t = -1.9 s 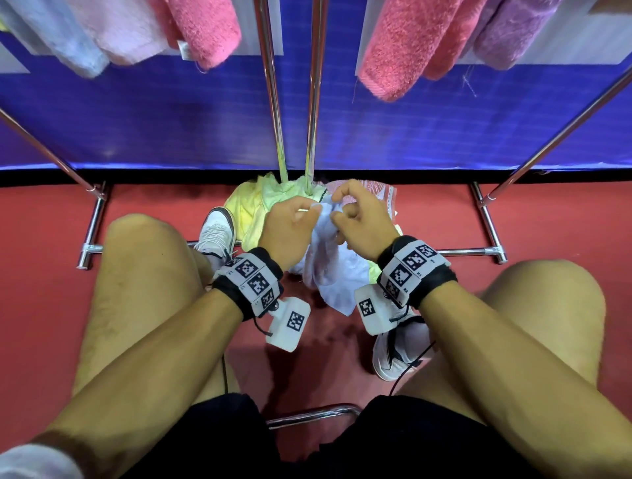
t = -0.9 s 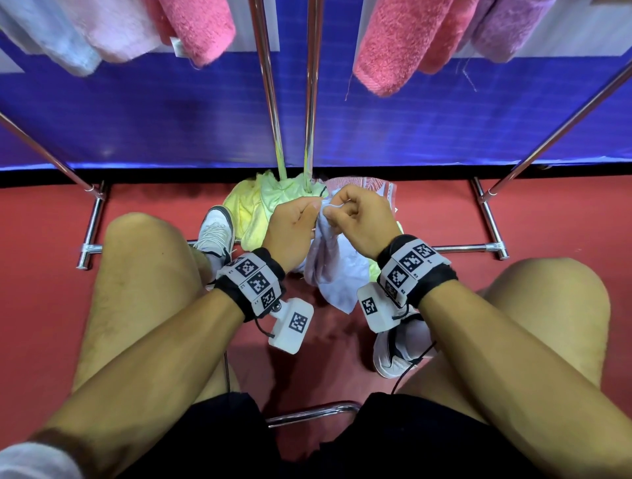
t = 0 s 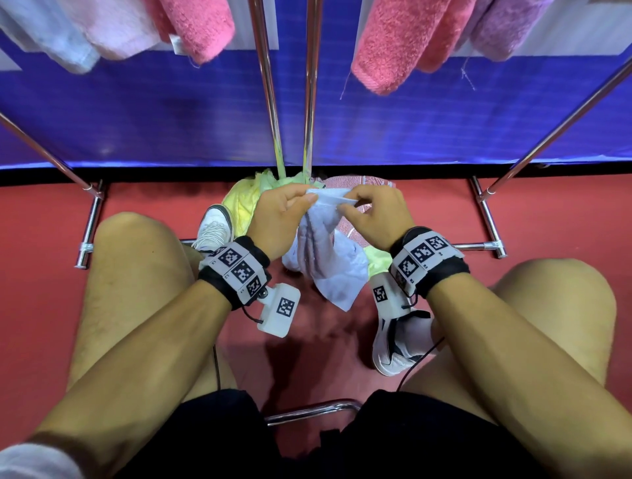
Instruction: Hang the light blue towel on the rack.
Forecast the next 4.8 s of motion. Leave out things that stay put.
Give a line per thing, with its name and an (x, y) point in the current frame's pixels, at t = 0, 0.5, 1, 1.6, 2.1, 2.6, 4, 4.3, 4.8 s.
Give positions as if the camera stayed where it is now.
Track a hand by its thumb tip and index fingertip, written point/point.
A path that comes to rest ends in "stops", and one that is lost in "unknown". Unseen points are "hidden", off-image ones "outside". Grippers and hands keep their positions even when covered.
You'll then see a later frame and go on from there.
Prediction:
light blue towel: (328, 247) (331, 222) (356, 88) hidden hidden hidden hidden hidden hidden
left hand: (313, 196)/(323, 197) (302, 150)/(314, 148) outside unknown
right hand: (342, 206)/(343, 209) (345, 161)/(352, 160) outside unknown

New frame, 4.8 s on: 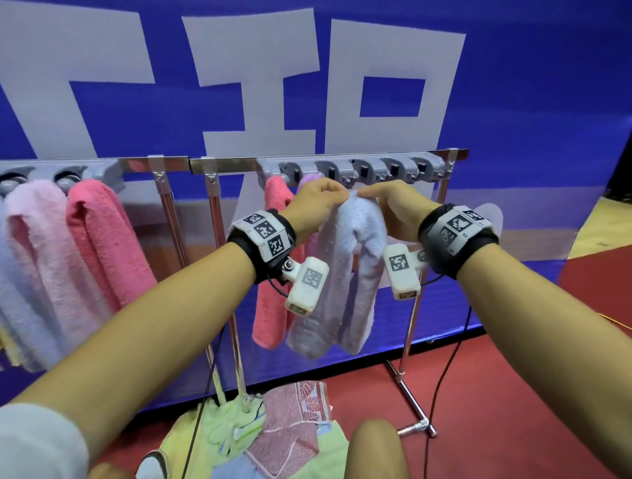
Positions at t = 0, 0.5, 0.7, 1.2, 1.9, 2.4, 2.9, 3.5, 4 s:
light blue towel: (344, 267) (380, 246) (374, 232) (364, 209) (355, 243) (364, 242) (336, 219) stops
left hand: (345, 196)/(346, 197) (348, 180)/(355, 172) (357, 192)/(352, 172) (337, 184)/(345, 177) (353, 203)/(350, 170) (356, 207)/(355, 176) (308, 186)/(304, 162) (239, 238)/(229, 195) (207, 307)/(201, 262)
right hand: (357, 195)/(344, 204) (373, 175)/(370, 182) (362, 169)/(359, 175) (358, 150)/(360, 158) (358, 204)/(352, 180) (375, 205)/(368, 200) (348, 182)/(334, 161) (245, 233)/(238, 199) (206, 304)/(202, 268)

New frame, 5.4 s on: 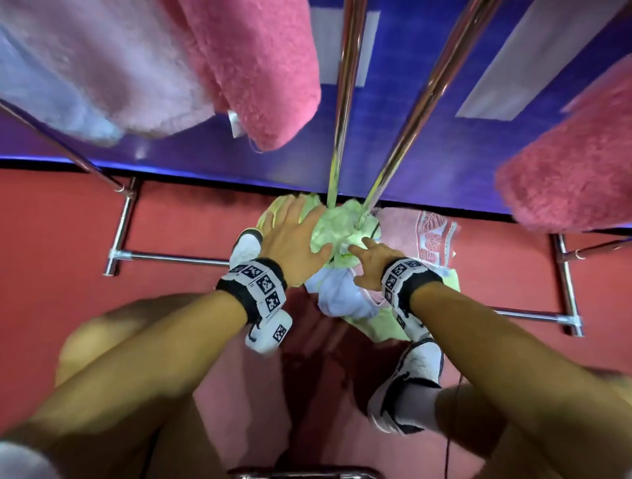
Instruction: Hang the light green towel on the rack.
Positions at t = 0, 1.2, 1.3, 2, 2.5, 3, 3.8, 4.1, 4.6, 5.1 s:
light green striped towel: (341, 227) (365, 245) (362, 250) (369, 304) (329, 337) (342, 327) (344, 349) (341, 344) (343, 348) (338, 349)
left hand: (329, 244)/(320, 206) (358, 255)/(359, 258) (359, 255)/(361, 261) (336, 443)/outside (278, 296)/(279, 302) (304, 288)/(294, 307) (366, 314)/(364, 317) (370, 331)/(372, 328) (365, 324)/(384, 328) (368, 337)/(397, 335)
right hand: (356, 279)/(350, 246) (368, 272)/(378, 253) (368, 287)/(382, 283) (458, 427)/(497, 431) (459, 368)/(516, 411) (421, 327)/(446, 334) (385, 345)/(409, 329) (394, 350)/(394, 330) (367, 343)/(389, 349) (372, 337)/(398, 341)

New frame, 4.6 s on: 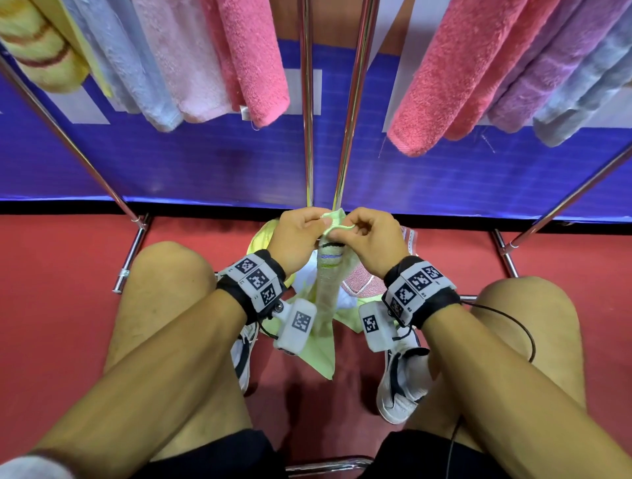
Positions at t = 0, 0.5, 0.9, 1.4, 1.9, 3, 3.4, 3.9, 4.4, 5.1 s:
light green striped towel: (324, 296) (322, 299) (321, 299) (314, 284) (309, 282) (322, 291) (319, 292) (318, 293) (321, 283) (328, 237)
left hand: (327, 221)/(338, 220) (329, 226)/(347, 224) (338, 233)/(346, 229) (302, 208)/(309, 214) (275, 213)/(278, 220) (341, 225)/(344, 231) (336, 218)/(343, 227) (345, 228)/(344, 230) (325, 214)/(330, 219) (312, 116)/(327, 107)
right hand: (329, 232)/(344, 236) (333, 232)/(352, 238) (330, 234)/(350, 241) (341, 261)/(354, 265) (351, 230)/(364, 233) (348, 237)/(345, 226) (343, 232)/(344, 229) (336, 232)/(348, 234) (347, 232)/(361, 215) (350, 123)/(367, 127)

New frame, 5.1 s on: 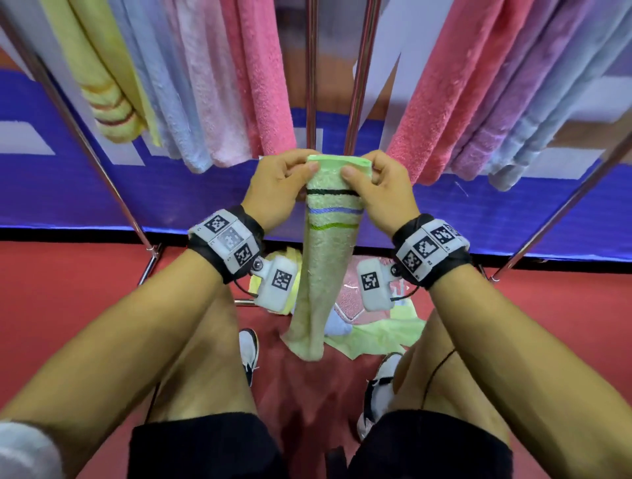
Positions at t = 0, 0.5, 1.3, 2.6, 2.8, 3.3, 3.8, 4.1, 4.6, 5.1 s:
light green striped towel: (326, 252) (328, 191) (239, 68) (95, 13) outside outside outside outside outside outside
left hand: (316, 165)/(327, 160) outside outside outside outside outside outside outside outside outside
right hand: (343, 170)/(354, 173) (324, 5)/outside outside outside outside outside outside outside outside outside

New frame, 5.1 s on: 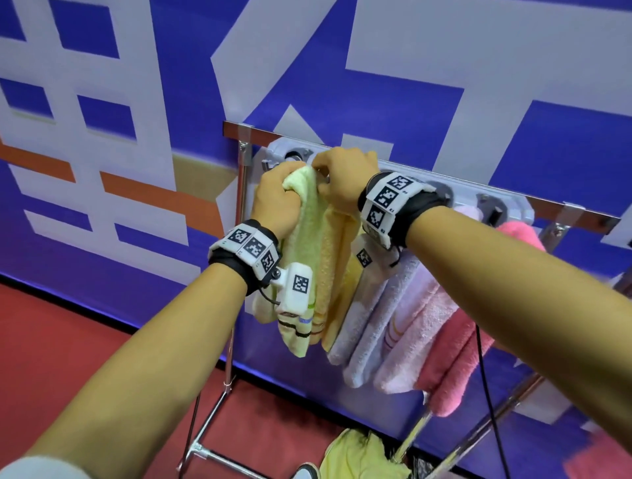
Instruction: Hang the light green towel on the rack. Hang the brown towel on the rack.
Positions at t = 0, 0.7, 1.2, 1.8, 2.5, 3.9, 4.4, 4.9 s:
light green striped towel: (301, 242) (291, 236) (294, 248) (321, 260) (321, 260) hidden hidden hidden
left hand: (290, 195)/(310, 166) (288, 243)/(282, 224) (299, 268)/(278, 229) (403, 255)/(370, 188) (598, 415)/(595, 330) (440, 474)/(428, 448) outside/(427, 453) outside
right hand: (329, 181)/(324, 182) (329, 226)/(317, 181) (336, 237)/(325, 196) (402, 262)/(405, 203) (602, 403)/(603, 323) outside outside outside

